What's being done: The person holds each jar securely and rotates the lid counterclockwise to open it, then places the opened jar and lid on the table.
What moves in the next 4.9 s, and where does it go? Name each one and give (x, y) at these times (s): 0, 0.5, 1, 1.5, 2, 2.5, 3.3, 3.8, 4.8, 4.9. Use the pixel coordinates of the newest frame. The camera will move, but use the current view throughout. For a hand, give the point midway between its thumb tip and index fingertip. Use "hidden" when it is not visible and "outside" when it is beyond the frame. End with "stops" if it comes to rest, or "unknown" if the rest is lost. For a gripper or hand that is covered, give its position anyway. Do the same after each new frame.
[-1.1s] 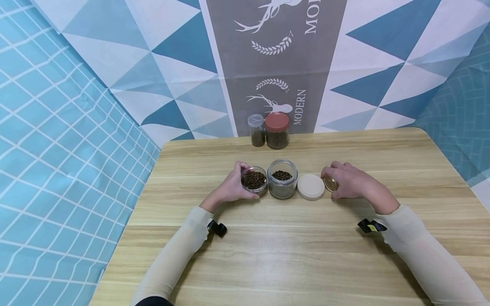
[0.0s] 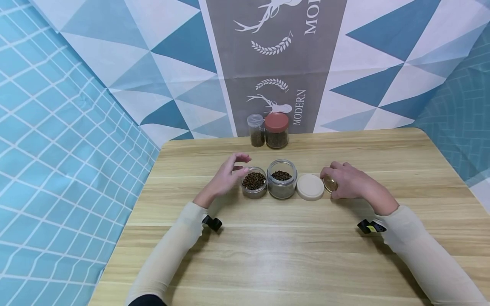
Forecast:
right hand: (325, 190) (324, 190) (323, 182) (323, 167) (312, 156) (294, 138) (275, 118) (269, 111) (262, 121) (262, 122)

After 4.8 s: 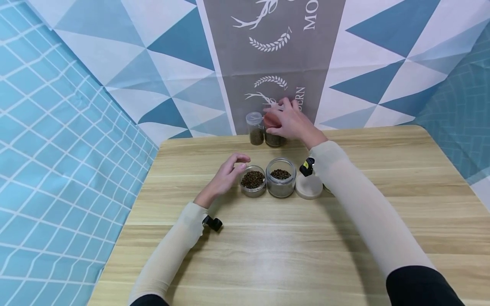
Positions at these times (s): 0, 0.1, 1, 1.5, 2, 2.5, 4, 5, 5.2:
glass jar with red lid (jar body): (275, 138) (275, 137) (276, 139) (277, 141) (279, 143) (280, 143) (279, 135) (280, 127) (280, 127)
red screw lid: (273, 120) (273, 120) (272, 124) (274, 126) (276, 128) (276, 128) (277, 119) (284, 112) (285, 113)
right hand: (261, 119) (261, 120) (261, 126) (264, 128) (265, 129) (264, 130) (264, 120) (270, 113) (271, 112)

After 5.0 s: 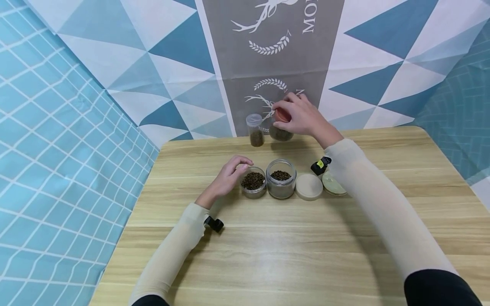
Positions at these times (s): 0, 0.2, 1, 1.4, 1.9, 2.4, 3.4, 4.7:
glass jar with red lid (jar body): (280, 129) (280, 129) (276, 128) (277, 131) (281, 134) (280, 141) (277, 146) (275, 146)
red screw lid: (283, 114) (285, 115) (290, 118) (292, 120) (299, 125) (298, 133) (296, 138) (290, 141)
left hand: (245, 165) (244, 165) (244, 165) (242, 165) (244, 164) (244, 163) (255, 143) (280, 141)
right hand: (270, 115) (271, 114) (275, 116) (278, 118) (285, 121) (283, 130) (281, 135) (274, 138)

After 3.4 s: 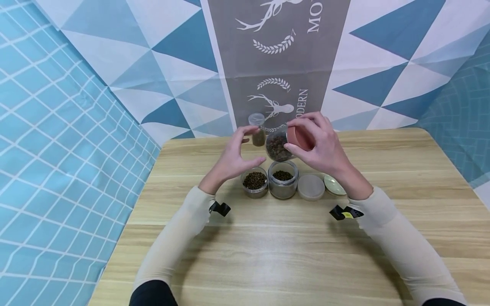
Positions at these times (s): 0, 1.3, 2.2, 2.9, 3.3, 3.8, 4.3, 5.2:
red screw lid: (299, 139) (293, 141) (290, 144) (289, 139) (288, 139) stops
left hand: (258, 142) (283, 141) (282, 145) (278, 143) (277, 142) (277, 142) stops
right hand: (284, 135) (277, 138) (274, 141) (277, 135) (276, 132) (274, 136) (272, 139) (279, 141)

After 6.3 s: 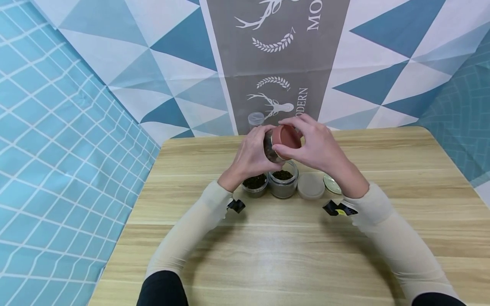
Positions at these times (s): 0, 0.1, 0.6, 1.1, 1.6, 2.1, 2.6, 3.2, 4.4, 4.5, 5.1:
right hand: (274, 135) (274, 136) (274, 137) (272, 144) (276, 150) (276, 150) (280, 138) (276, 134) (272, 150) (273, 150) (276, 146)

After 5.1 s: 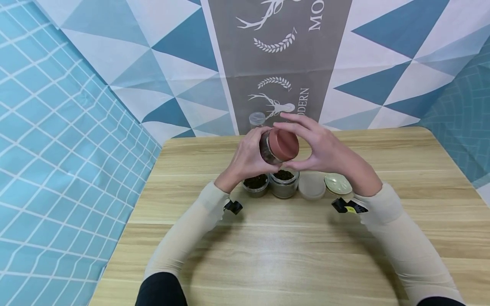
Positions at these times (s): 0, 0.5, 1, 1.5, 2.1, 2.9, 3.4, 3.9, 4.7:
right hand: (277, 146) (283, 128) (273, 139) (271, 141) (273, 149) (273, 151) (279, 139) (276, 137) (276, 148)

